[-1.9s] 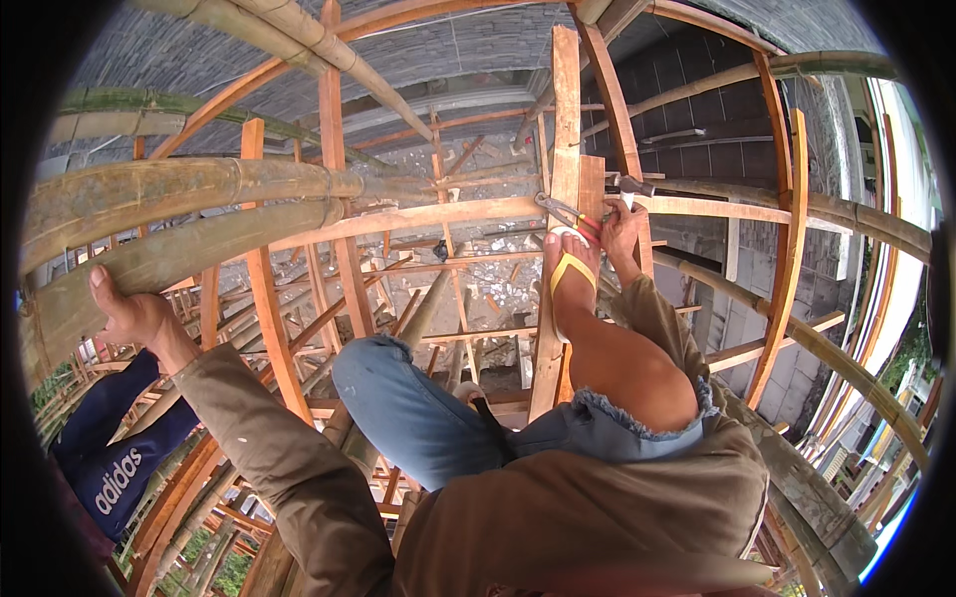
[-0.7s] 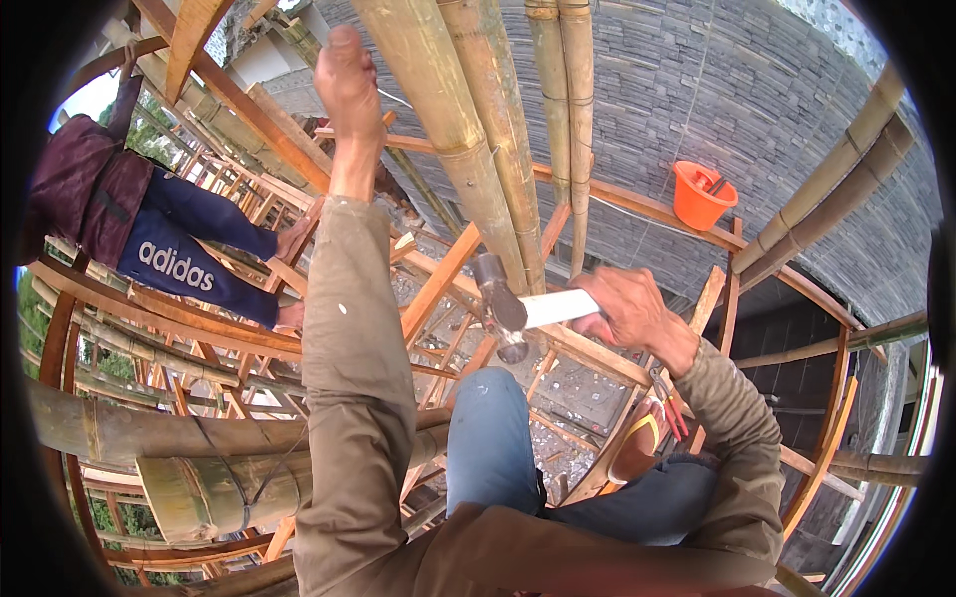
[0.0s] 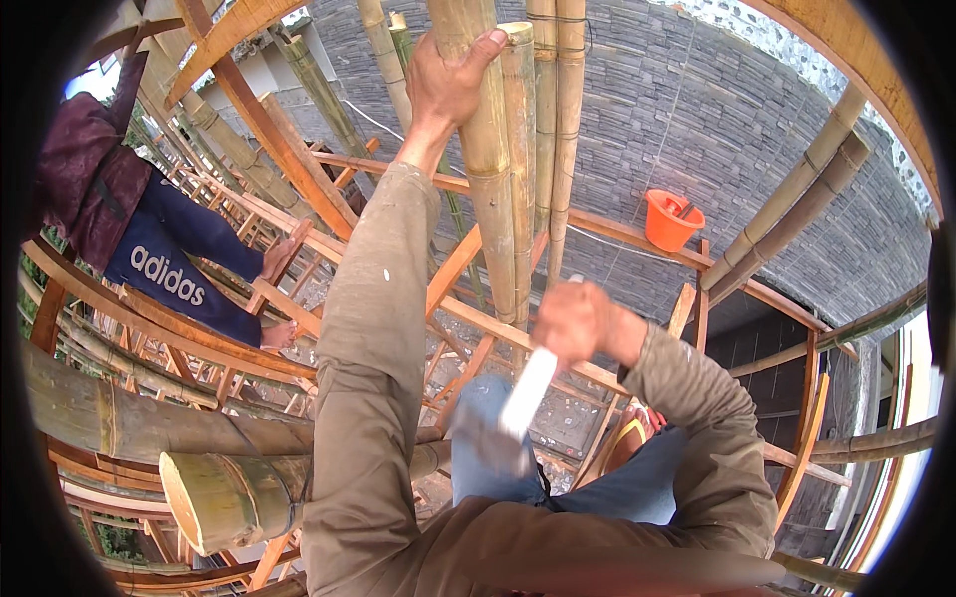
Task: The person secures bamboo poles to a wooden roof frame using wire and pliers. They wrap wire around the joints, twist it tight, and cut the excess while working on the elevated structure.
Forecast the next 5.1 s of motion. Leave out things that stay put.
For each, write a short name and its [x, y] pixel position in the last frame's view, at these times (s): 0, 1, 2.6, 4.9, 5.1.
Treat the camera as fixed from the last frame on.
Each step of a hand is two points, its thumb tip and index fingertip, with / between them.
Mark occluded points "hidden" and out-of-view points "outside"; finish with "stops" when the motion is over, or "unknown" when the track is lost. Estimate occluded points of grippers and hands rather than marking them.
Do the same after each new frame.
white-handled hammer: [518, 406] [513, 238] [496, 312] [673, 375] [681, 384]
left hand: [497, 39]/[478, 36] [486, 38]/[468, 28] [475, 44]/[454, 55] [434, 34]/[405, 31] [432, 51]/[417, 47]
right hand: [526, 350]/[544, 319] [527, 262]/[564, 255] [531, 294]/[565, 278] [674, 410]/[677, 396] [673, 408]/[682, 391]

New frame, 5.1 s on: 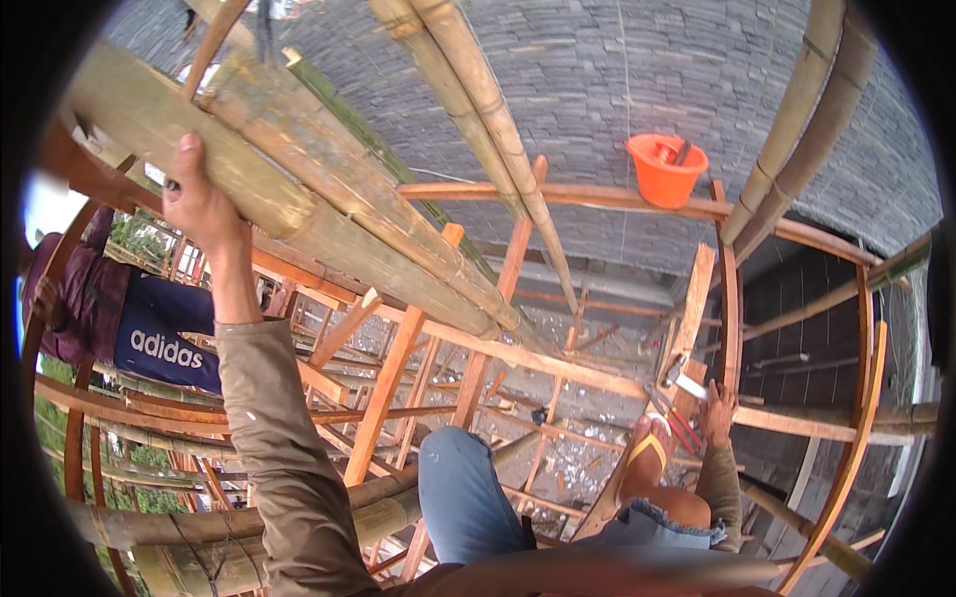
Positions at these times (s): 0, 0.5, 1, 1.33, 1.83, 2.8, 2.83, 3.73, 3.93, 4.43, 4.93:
short thin wire piece: hidden hidden hidden hidden hidden hidden hidden [464, 169] [484, 167] [489, 167] [501, 168]
left hand: [185, 146]/[192, 137] [537, 359]/[540, 365] [594, 378]/[598, 365] [600, 381]/[609, 372] [569, 193]/[559, 179] [481, 142]/[487, 145] [480, 143]/[487, 145] [498, 153]/[497, 151] [502, 160]/[499, 157] [495, 162]/[496, 160] [487, 154]/[497, 162]
right hand: [704, 404]/[713, 381] [625, 384]/[626, 370] [592, 410]/[590, 406] [606, 403]/[596, 406] [639, 386]/[628, 386] [679, 433]/[670, 432] [679, 432]/[670, 431] [674, 404]/[666, 400] [664, 368]/[655, 363] [569, 203]/[584, 209] [520, 163]/[525, 165]

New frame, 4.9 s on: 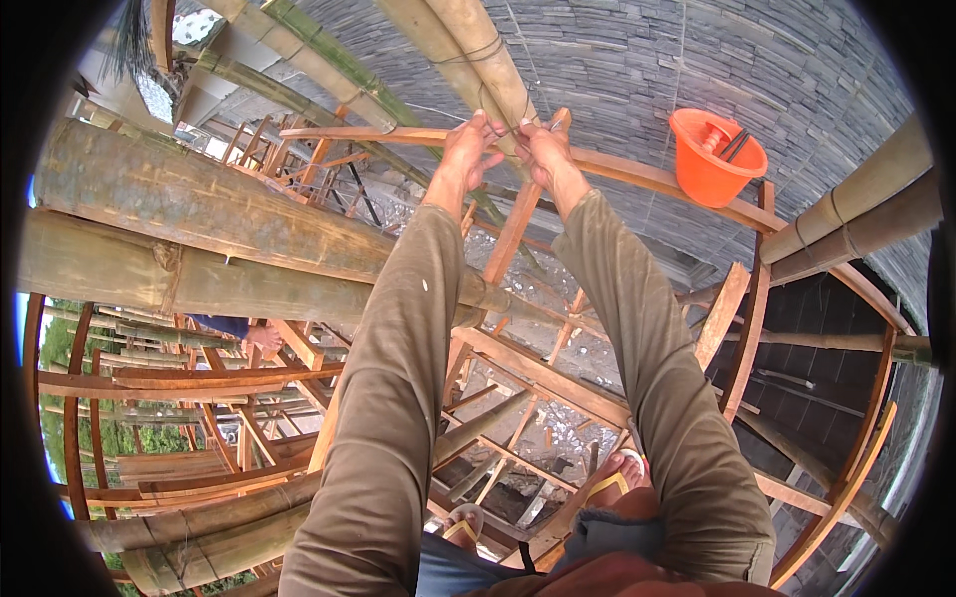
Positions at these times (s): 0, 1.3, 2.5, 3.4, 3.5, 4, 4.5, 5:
short thin wire piece: [500, 128] [526, 108] [513, 128] [522, 127] [524, 130] [536, 142] [691, 302] [623, 336]
left hand: [479, 112]/[495, 121] [470, 116]/[488, 114] [484, 120]/[499, 119] [486, 125]/[498, 126] [483, 123]/[495, 125] [483, 131]/[490, 131] [489, 298]/[493, 278] [393, 358]/[381, 336]
right hand: [527, 124]/[534, 124] [585, 64]/[578, 58] [573, 95]/[573, 92] [563, 71]/[583, 68] [567, 88]/[584, 87] [564, 123]/[574, 127] [699, 295]/[687, 294] [622, 324]/[619, 322]

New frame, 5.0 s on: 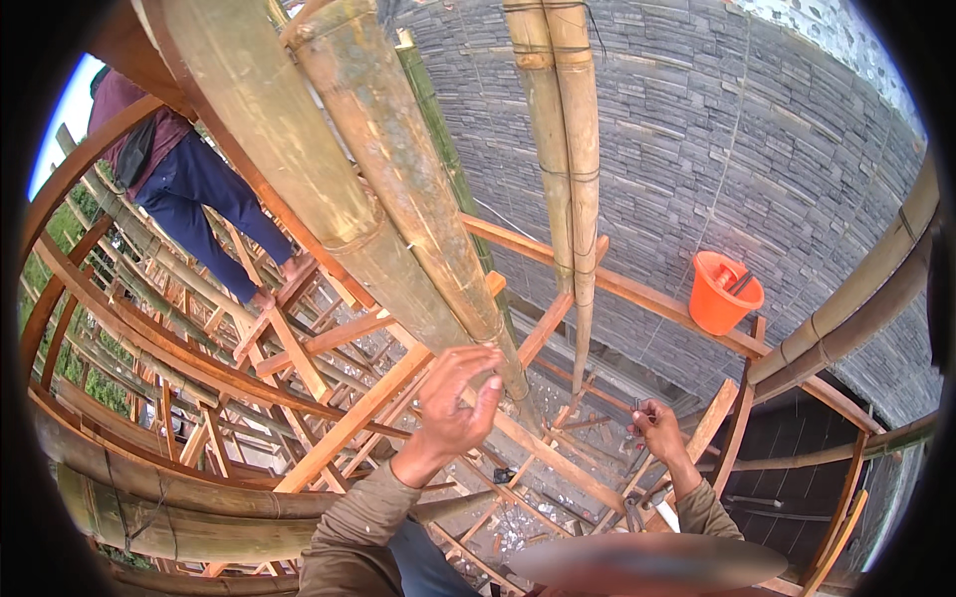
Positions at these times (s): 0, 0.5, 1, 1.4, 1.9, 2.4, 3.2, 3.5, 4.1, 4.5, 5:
short thin wire piece: [635, 425] [547, 463] [536, 461] [693, 340] hidden hidden hidden hidden hidden hidden hidden
left hand: [503, 380]/[501, 359] [539, 460]/[552, 451] [527, 450]/[528, 439] [516, 466]/[518, 453] [470, 418]/[474, 400] [412, 209]/[339, 181] [431, 216]/[376, 191] [432, 218]/[375, 193] [452, 233]/[396, 206] [451, 237]/[389, 211] [440, 228]/[382, 201]
right hand: [635, 415]/[633, 413] [539, 473]/[545, 466] [543, 464]/[540, 465] [699, 336]/[693, 339] [645, 315]/[642, 311] [507, 87]/[505, 86] outside outside unknown

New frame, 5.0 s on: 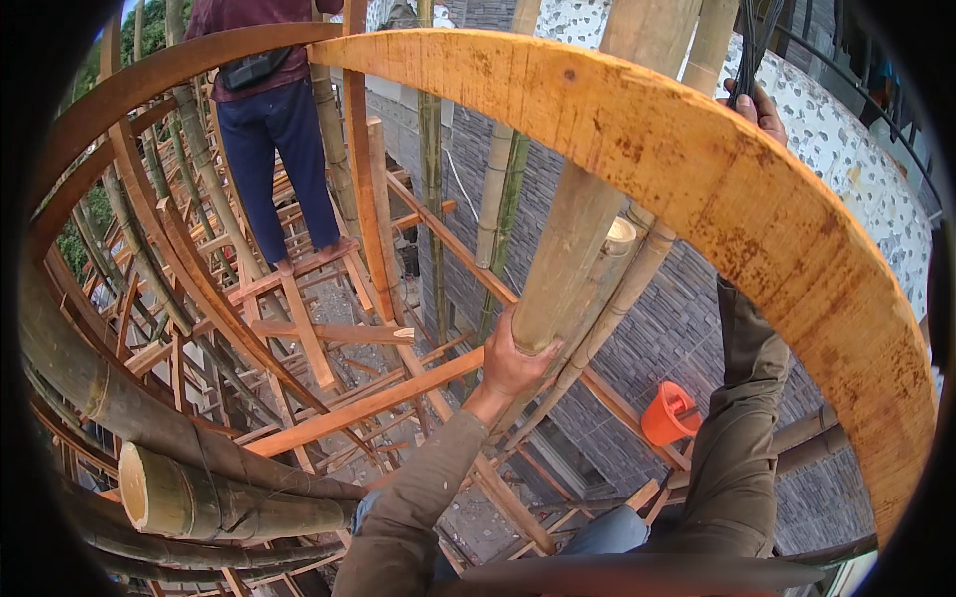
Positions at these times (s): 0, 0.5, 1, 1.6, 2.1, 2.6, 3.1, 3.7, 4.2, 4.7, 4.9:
bent bundle of dark tie wire: [751, 52] [692, 411] [551, 463] [519, 473] [523, 480] [512, 488] [513, 488] [509, 493] [527, 489] [490, 482] [493, 482]
long thin wire strand: hidden hidden hidden hidden hidden hidden hidden hidden [564, 487] [706, 484] [696, 495]
left hand: [559, 343]/[526, 305] [560, 334]/[528, 295] [530, 435]/[542, 435] [523, 482]/[526, 478] [520, 490]/[523, 487] [499, 488]/[503, 489] [504, 493]/[505, 493] [497, 491]/[498, 496] [523, 489]/[525, 501] [455, 478]/[458, 490] [463, 471]/[466, 483]
right hand: [746, 100]/[739, 85] [658, 475]/[670, 460] [597, 535]/[601, 519] [527, 495]/[532, 477] [526, 497]/[526, 494] [518, 503]/[517, 498] [511, 507]/[512, 501] [514, 504]/[514, 500] [582, 469]/[572, 470] [730, 483]/[730, 467] [703, 496]/[708, 485]

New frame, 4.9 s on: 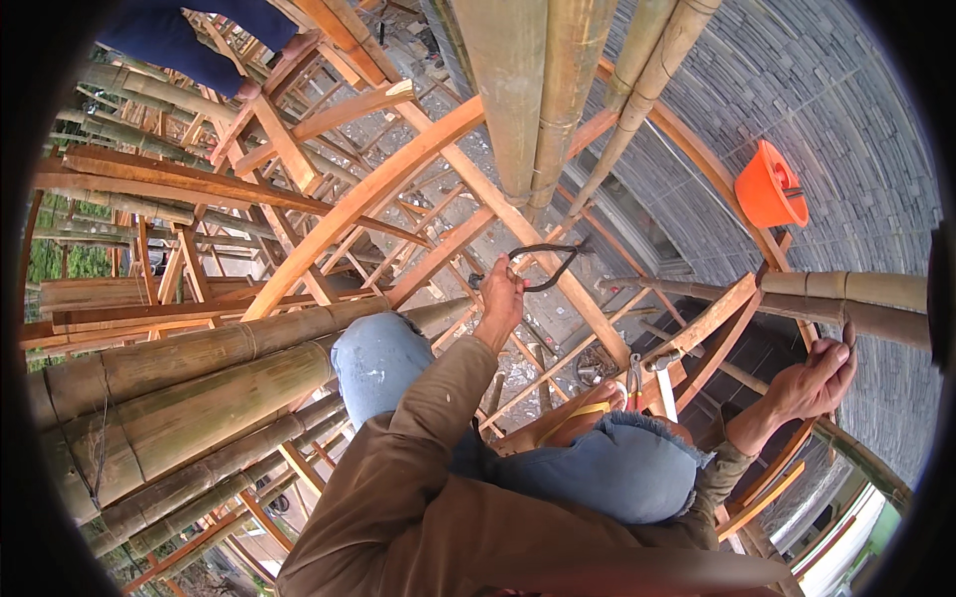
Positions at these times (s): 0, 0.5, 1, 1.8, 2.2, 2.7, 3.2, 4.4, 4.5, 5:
bent bundle of dark tie wire: [541, 266] [625, 268] [695, 367] [700, 335] [699, 336] [710, 353] [702, 359] [714, 374] stops
long thin wire strand: [836, 340] [832, 456] [808, 495] [763, 535] [761, 531] [768, 511] [760, 498] [641, 335] [643, 327] [661, 322]
left hand: [499, 253]/[504, 270] [531, 233]/[526, 265] [643, 300]/[633, 322] [689, 274]/[680, 285] [689, 291]/[676, 289] [697, 324]/[701, 304] [684, 340]/[675, 337] [637, 204]/[647, 214] [622, 180]/[636, 186] [607, 191]/[620, 213]
right hand: [848, 350]/[852, 329] [857, 493]/[868, 479] [788, 528]/[801, 518] [738, 556]/[753, 550] [735, 544]/[752, 538] [738, 532]/[754, 524] [734, 519]/[748, 512] [622, 429]/[624, 418] [635, 433]/[638, 426] [692, 440]/[696, 433]

